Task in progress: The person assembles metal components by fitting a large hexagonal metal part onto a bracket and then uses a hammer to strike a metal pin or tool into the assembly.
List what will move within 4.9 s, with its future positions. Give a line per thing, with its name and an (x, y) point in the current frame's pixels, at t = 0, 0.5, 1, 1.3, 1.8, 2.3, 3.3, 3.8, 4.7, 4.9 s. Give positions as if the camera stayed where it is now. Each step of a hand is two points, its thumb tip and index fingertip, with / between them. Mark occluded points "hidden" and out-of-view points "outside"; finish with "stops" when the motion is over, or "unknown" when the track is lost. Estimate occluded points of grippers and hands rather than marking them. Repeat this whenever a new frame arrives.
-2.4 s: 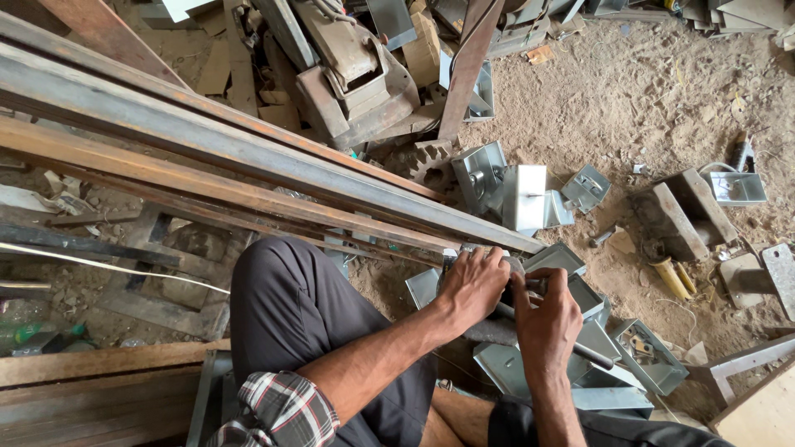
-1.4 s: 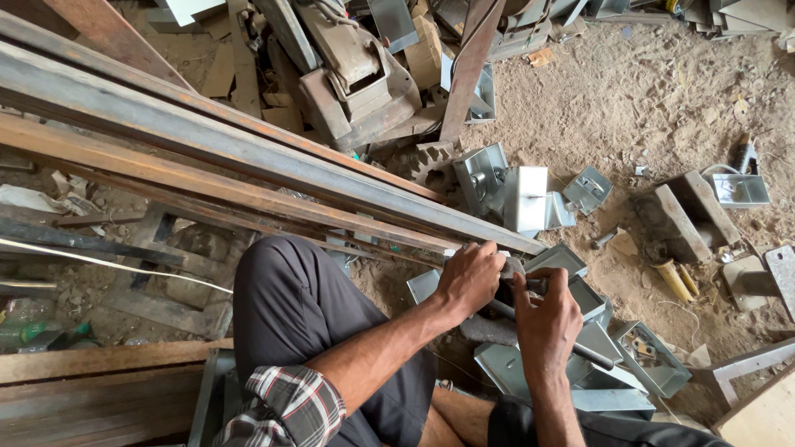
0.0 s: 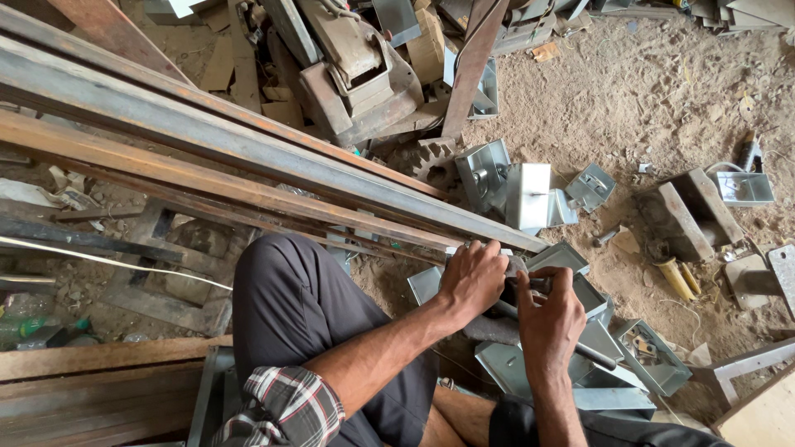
metal-handled hammer: (511, 310) (511, 310) (511, 310) (511, 310) (511, 310) (511, 310) (511, 310) (514, 322) (625, 331) (614, 317)
left hand: (488, 273)/(488, 272) (489, 277)/(488, 271) (493, 269)/(491, 273) (497, 275)/(495, 276) (485, 282)/(478, 263) (486, 281)/(483, 267) (504, 280)/(503, 279) (513, 278)/(510, 273) (513, 273)/(520, 256) (503, 267)/(520, 260)
right hand: (521, 276)/(540, 279) (521, 274)/(542, 276) (513, 281)/(542, 270) (522, 285)/(548, 277) (534, 267)/(570, 264) (528, 270)/(562, 258) (516, 288)/(539, 273) (505, 318)/(542, 284) (594, 325)/(606, 313) (597, 308)/(612, 301)

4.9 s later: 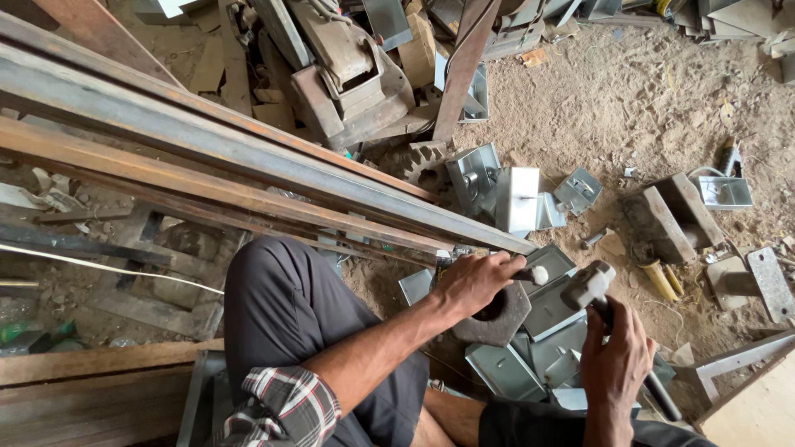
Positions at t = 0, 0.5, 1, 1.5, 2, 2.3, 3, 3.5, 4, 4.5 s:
steel punch with a flared head: (522, 273) (524, 281) (524, 283) (527, 288) stops
metal-handled hammer: (610, 318) (603, 313) (577, 310) (571, 315) (572, 313) (571, 315) (565, 316) stops
left hand: (500, 269)/(517, 261) (498, 275)/(519, 266) (497, 276)/(509, 274) (497, 280)/(510, 276) (495, 277)/(512, 269) (495, 276)/(513, 268) (496, 276)/(518, 266) (499, 278)/(520, 267) (500, 277)/(519, 266) (504, 283)/(521, 273)
right hand: (593, 309)/(608, 302) (595, 308)/(607, 304) (552, 294)/(565, 284) (552, 294)/(554, 298) (556, 295)/(555, 303) (556, 294)/(555, 305) (549, 294)/(549, 303) (545, 296)/(547, 303) (545, 295)/(544, 305) (565, 298)/(548, 307)

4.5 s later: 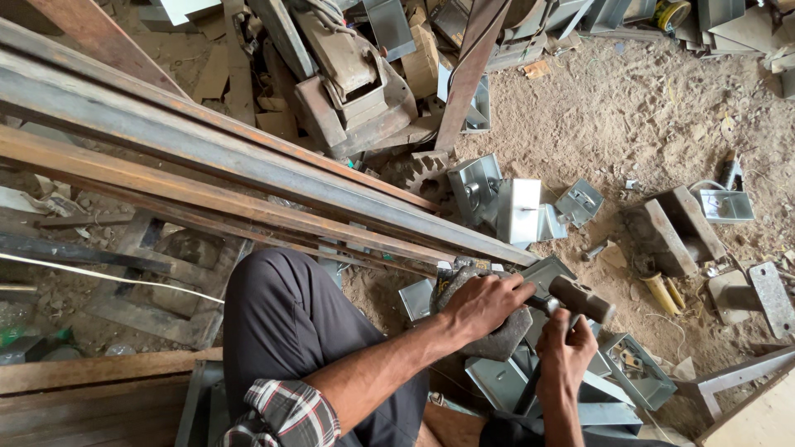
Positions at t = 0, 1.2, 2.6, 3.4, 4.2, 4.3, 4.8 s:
steel punch with a flared head: (533, 299) (512, 255) (509, 265) (492, 219) (491, 262) (492, 265) (496, 271)
metal-handled hammer: (565, 327) (568, 322) (558, 313) (558, 315) (555, 306) stops
left hand: (507, 294)/(524, 284) (522, 264)/(520, 251) (515, 275)/(504, 274) (499, 228)/(502, 227) (501, 273)/(490, 261) (497, 277)/(491, 261) (494, 279)/(492, 267)
right hand: (569, 311)/(551, 319) (541, 305)/(553, 304) (530, 308)/(541, 317) (534, 311)/(544, 320) (531, 303)/(541, 310) stops

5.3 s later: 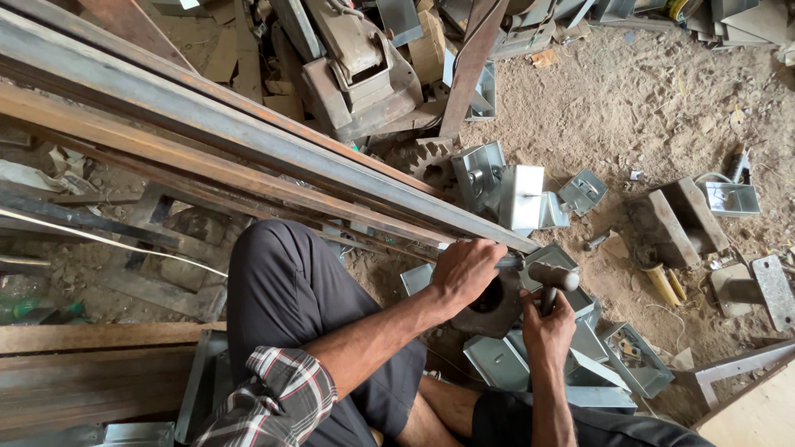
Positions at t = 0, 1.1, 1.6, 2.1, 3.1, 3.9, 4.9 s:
steel punch with a flared head: (502, 261) (493, 255) (495, 253) (471, 208) (477, 208) (499, 220) (501, 221)
left hand: (492, 261)/(491, 257) (476, 249)/(477, 253) (485, 255)/(482, 251) (476, 214)/(482, 213) (490, 222)/(464, 196) (508, 233)/(506, 209) (510, 235)/(509, 213)

